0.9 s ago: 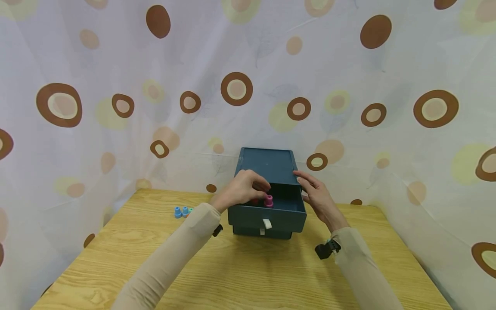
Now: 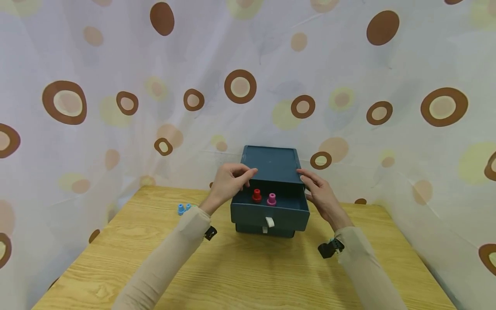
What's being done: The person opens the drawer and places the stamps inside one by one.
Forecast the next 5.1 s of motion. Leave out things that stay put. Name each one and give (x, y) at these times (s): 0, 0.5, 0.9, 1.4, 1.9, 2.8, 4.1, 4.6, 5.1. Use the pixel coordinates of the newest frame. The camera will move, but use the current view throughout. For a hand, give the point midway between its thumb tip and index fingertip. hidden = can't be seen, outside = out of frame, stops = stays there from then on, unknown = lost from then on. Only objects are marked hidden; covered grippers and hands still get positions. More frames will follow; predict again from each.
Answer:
left hand: (261, 175) (248, 174) (239, 173) (228, 177) (218, 180) (201, 192) (191, 200) (192, 205) (188, 200)

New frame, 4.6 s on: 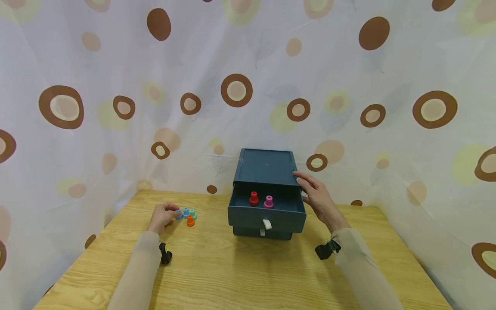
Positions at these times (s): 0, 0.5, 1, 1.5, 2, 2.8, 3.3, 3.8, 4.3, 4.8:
blue stamp: (178, 214) (175, 210) (178, 203) (182, 199) (192, 193) (208, 185) (223, 183) (236, 181) (243, 180) (257, 184)
left hand: (189, 208) (185, 203) (187, 196) (191, 193) (202, 187) (218, 180) (231, 177) (243, 176) (250, 174) (265, 178)

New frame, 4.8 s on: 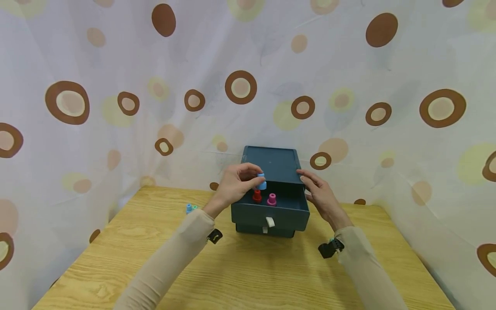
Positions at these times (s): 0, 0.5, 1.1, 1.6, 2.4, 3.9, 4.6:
blue stamp: (261, 182) (267, 182) (272, 182) (279, 187) (286, 194) (282, 201) (282, 201)
left hand: (268, 176) (274, 176) (279, 177) (288, 181) (294, 189) (283, 185) (280, 195)

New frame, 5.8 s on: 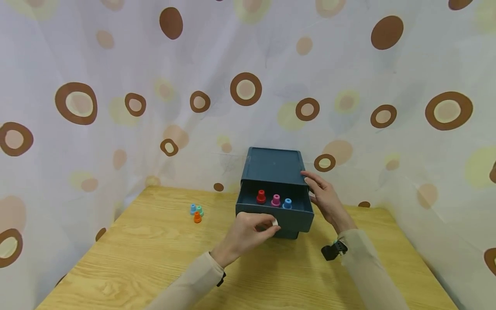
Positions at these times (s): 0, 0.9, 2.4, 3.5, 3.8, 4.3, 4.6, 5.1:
dark blue drawer with white pull tab: (274, 217) (275, 211) (274, 195) stops
left hand: (284, 225) (282, 215) (282, 200) (281, 195) (281, 195) (277, 200) (276, 208) (278, 212)

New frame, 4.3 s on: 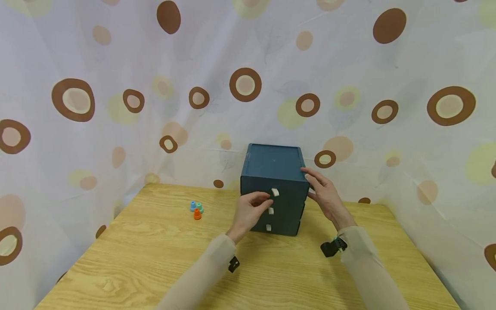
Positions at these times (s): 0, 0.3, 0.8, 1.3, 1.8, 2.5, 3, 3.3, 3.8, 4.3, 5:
dark blue drawer with white pull tab: (273, 209) (273, 209) (273, 209) (273, 213) (273, 218) (274, 223) (273, 222) (272, 221) (272, 226) (272, 231) (271, 235)
left hand: (277, 197) (276, 205) (278, 209) (277, 214) (278, 220) (279, 227) (277, 226) (276, 225) (277, 230) (277, 236) (277, 241)

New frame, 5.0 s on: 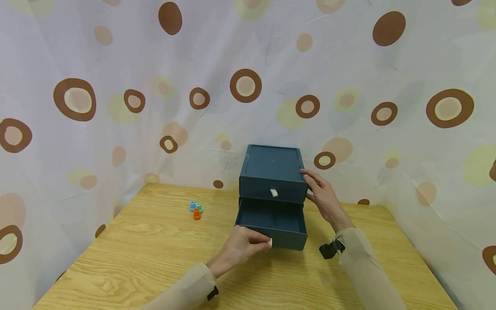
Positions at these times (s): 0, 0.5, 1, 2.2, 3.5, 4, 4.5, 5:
left hand: (276, 241) (270, 237) (258, 231) (225, 201) (203, 199) (206, 208) stops

